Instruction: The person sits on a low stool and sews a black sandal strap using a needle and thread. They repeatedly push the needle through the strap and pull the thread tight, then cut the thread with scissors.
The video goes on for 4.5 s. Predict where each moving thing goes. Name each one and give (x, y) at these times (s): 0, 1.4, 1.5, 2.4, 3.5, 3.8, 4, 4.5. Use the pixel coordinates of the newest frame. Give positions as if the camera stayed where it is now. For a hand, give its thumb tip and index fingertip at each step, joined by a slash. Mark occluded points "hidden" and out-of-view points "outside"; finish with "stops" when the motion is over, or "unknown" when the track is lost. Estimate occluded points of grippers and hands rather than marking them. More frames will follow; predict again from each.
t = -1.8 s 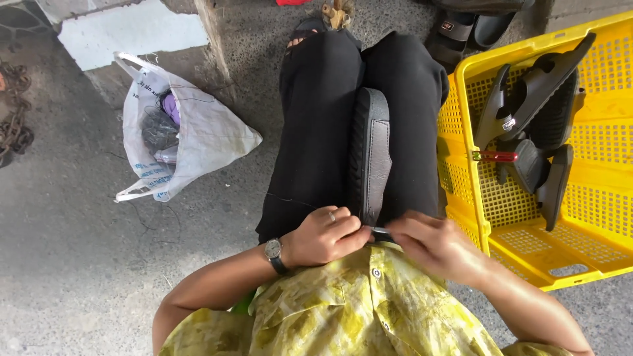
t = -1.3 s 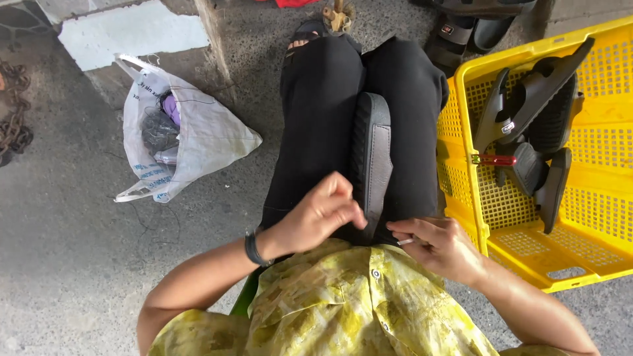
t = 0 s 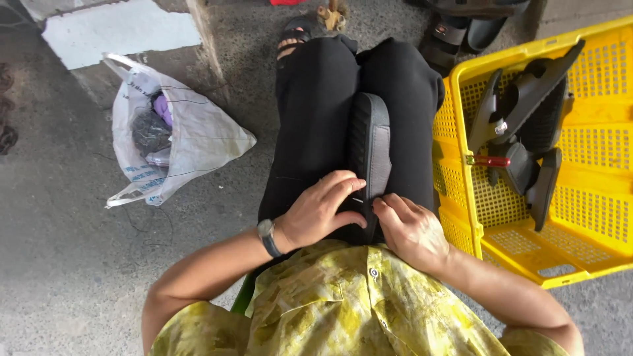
stitching awl with metal needle: (374, 202) (390, 227) (392, 229) (401, 205) (370, 203) (380, 217) (389, 230) (387, 221)
thin black thread: hidden (406, 200) hidden hidden (352, 196) (392, 214) (386, 220) (413, 191)
left hand: (367, 220)/(357, 187) (363, 228)/(349, 206) (357, 221)/(346, 222) (362, 218)/(359, 180) (354, 209)/(350, 190) (369, 219)/(362, 197) (370, 222)/(377, 218) (363, 227)/(347, 206)
right hand: (378, 213)/(369, 201) (491, 215)/(499, 196) (400, 233)/(392, 215) (403, 211)/(377, 199) (379, 215)/(373, 201) (432, 228)/(410, 195) (407, 242)/(394, 230) (498, 212)/(513, 171)

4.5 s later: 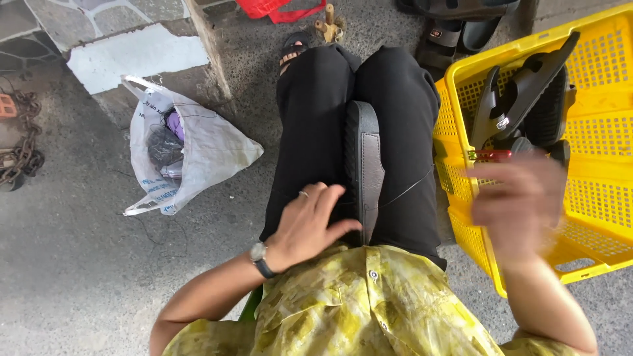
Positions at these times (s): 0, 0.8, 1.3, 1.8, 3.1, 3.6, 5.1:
stitching awl with metal needle: (383, 220) (377, 205) (376, 202) (375, 200) hidden (417, 234) (369, 195)
thin black thread: (408, 190) (332, 188) hidden hidden (443, 190) hidden (350, 194)
left hand: (360, 227)/(344, 207) (312, 144)/(310, 126) (359, 216)/(351, 182) (354, 227)/(355, 223) (359, 224)/(354, 216) (348, 176)/(369, 185) (352, 205)/(347, 188)
right hand: (493, 207)/(504, 165) (398, 211)/(373, 196) (397, 208)/(375, 196) (383, 210)/(380, 197) (523, 207)/(511, 192) (395, 228)/(387, 221) (381, 207)/(371, 191)

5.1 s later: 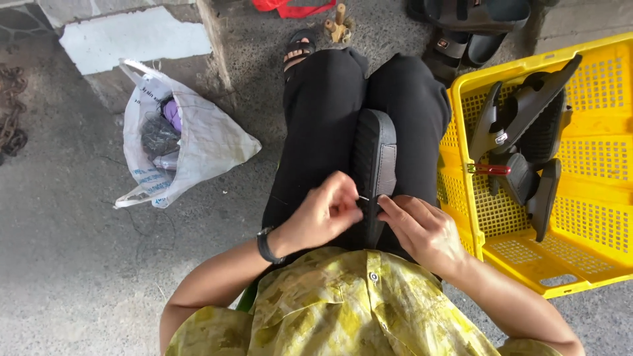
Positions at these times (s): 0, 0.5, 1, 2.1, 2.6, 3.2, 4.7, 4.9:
black sandal with grey-brown strap: (375, 176) (377, 181) (377, 179) (372, 178) (377, 177) (351, 176) (372, 174) (370, 175)
stitching awl with metal needle: (376, 201) (393, 222) (402, 216) hidden (380, 197) hidden hidden (396, 225)
thin black thread: (356, 198) hidden hidden hidden hidden (388, 215) (412, 203) (394, 191)
left hand: (357, 209)/(354, 192) (374, 225)/(383, 222) (360, 217)/(346, 215) (366, 214)/(361, 177) (364, 217)/(352, 211) (343, 203)/(356, 182) (363, 210)/(346, 187) (357, 202)/(353, 215)
right hand: (388, 213)/(379, 197) (409, 233)/(396, 221) (406, 233)/(407, 199) (406, 208)/(383, 193) (387, 207)/(382, 193) (419, 224)/(398, 197) (515, 219)/(534, 178) (397, 226)/(390, 205)

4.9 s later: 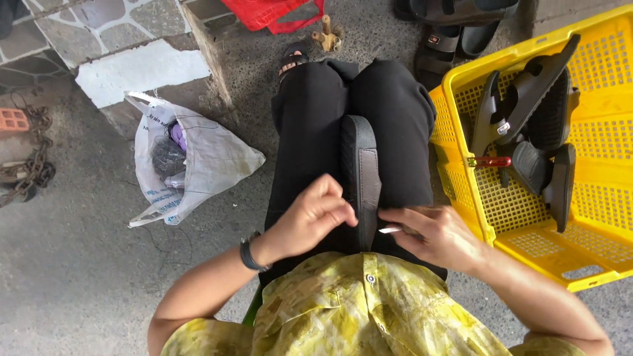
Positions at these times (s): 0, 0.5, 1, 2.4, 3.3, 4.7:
stitching awl with metal needle: (392, 229) (383, 205) hidden (384, 204) (405, 213) hidden
thin black thread: (383, 197) (329, 169) hidden (290, 203) (342, 169) hidden
left hand: (349, 210)/(348, 222) (314, 126)/(311, 134) (358, 211)/(353, 171) (367, 217)/(370, 215) (310, 100)/(333, 133) (363, 208)/(354, 188)
right hand: (393, 230)/(384, 210) (393, 213)/(382, 192) (400, 202)/(376, 189) (400, 218)/(389, 209) (385, 210)/(377, 199) (407, 204)/(384, 188)

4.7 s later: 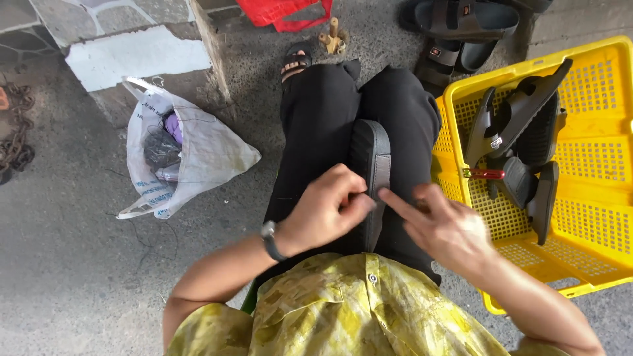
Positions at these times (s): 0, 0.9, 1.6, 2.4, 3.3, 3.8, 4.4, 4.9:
stitching awl with metal needle: hidden (399, 202) (386, 206) (408, 212) (372, 186) (373, 189) (395, 192) (403, 186)
thin black thread: hidden (298, 193) (297, 194) (351, 160) hidden hidden (293, 193) (296, 194)
left hand: (370, 209)/(363, 190) (381, 212)/(384, 208) (375, 215)/(368, 217) (340, 98)/(362, 129) (369, 204)/(364, 166) (355, 196)/(356, 186) (373, 201)/(381, 198) (391, 205)/(390, 199)
right hand: (414, 208)/(393, 190) (418, 212)/(408, 207) (404, 220)/(392, 212) (389, 215)/(381, 207) (386, 198)/(374, 183) (386, 201)/(379, 186) (407, 203)/(399, 192) (413, 198)/(407, 187)

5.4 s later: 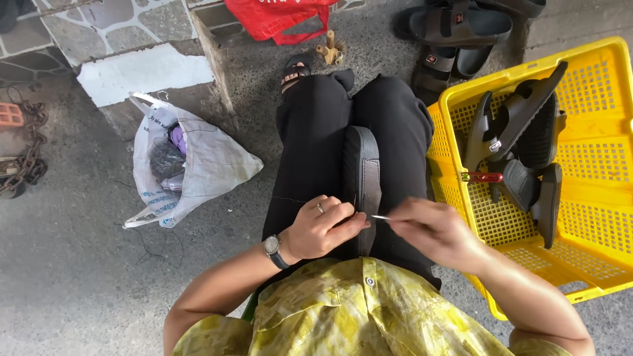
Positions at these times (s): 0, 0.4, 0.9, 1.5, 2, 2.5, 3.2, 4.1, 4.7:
stitching awl with metal needle: (384, 218) (388, 216) (386, 210) (376, 198) (367, 188) (373, 191) (381, 196) (405, 219) (398, 194)
thin black thread: (354, 202) (351, 198) (334, 157) hidden hidden (400, 201) (294, 191) (348, 160) hidden
left hand: (368, 218)/(366, 217) (348, 209)/(348, 212) (310, 93)/(319, 115) (356, 206)/(350, 171) (353, 214)/(339, 215) (364, 202)/(368, 181) (368, 205)/(369, 207) (331, 96)/(350, 130) (359, 205)/(353, 171)
right hand: (408, 223)/(398, 223) (393, 218)/(387, 189) (389, 207)/(377, 193) (397, 200)/(373, 185) (377, 198)/(369, 186) (437, 206)/(403, 180) (399, 205)/(389, 199) (388, 207)/(378, 201) (400, 200)/(374, 185)

